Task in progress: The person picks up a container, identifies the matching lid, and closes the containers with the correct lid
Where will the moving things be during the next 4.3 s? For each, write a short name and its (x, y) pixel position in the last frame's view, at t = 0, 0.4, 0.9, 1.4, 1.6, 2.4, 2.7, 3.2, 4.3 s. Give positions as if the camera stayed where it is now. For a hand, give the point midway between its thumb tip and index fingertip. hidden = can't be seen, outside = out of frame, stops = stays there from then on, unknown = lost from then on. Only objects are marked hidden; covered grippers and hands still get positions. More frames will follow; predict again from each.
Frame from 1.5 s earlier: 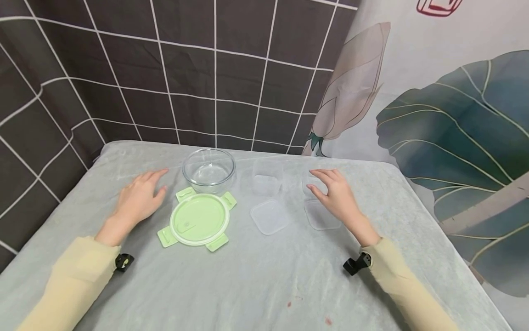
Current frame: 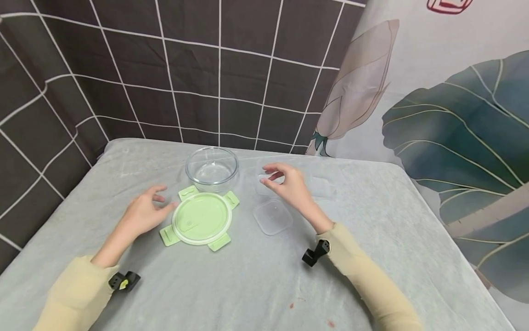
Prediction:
left hand: (172, 194) (173, 202) (170, 210) (169, 217) (167, 220) (165, 230) (166, 232) stops
right hand: (265, 175) (255, 178) (241, 188) (231, 195) (229, 196) (231, 196) stops

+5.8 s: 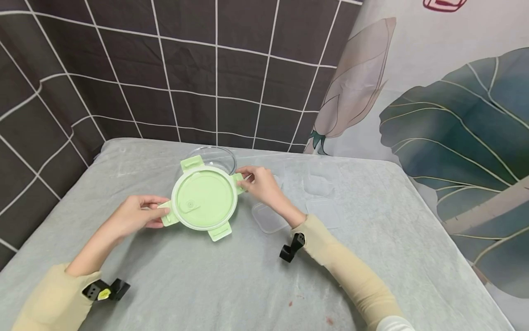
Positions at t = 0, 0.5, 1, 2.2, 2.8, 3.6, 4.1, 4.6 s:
round green lid with four tabs: (204, 198) (208, 186) (212, 173) (216, 148) (214, 141) (213, 139) (214, 145) (215, 145)
left hand: (171, 206) (174, 192) (178, 180) (181, 154) (178, 147) (177, 143) (179, 150) (182, 155)
right hand: (239, 178) (243, 169) (248, 158) (255, 138) (254, 133) (254, 135) (253, 138) (253, 139)

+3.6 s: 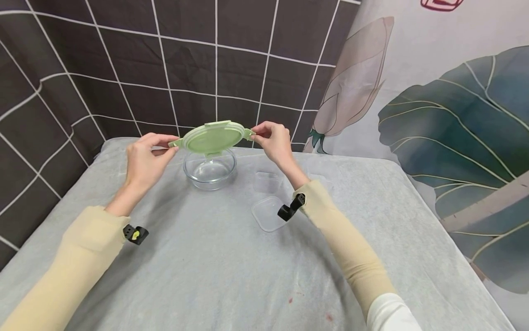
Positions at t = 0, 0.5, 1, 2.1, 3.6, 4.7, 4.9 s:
round green lid with four tabs: (213, 138) (214, 143) (215, 144) (210, 153) (207, 161) stops
left hand: (177, 142) (180, 149) (183, 154) (178, 164) (175, 173) stops
right hand: (254, 134) (253, 137) (253, 138) (244, 148) (238, 156) stops

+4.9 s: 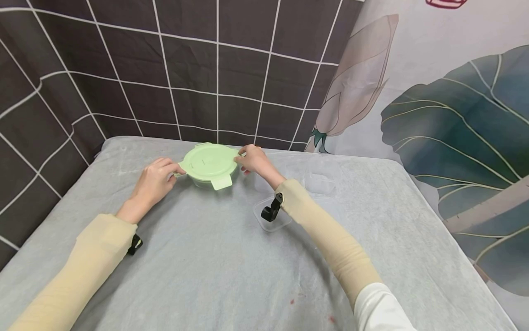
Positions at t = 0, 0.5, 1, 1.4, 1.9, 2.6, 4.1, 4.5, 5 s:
left hand: (179, 174) (180, 174) (179, 174) (181, 172) (195, 164) (212, 160) (219, 160) stops

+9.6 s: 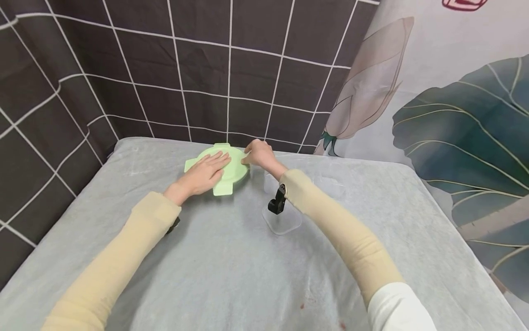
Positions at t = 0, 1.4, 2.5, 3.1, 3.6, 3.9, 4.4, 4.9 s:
right hand: (246, 156) (234, 146) (226, 148) stops

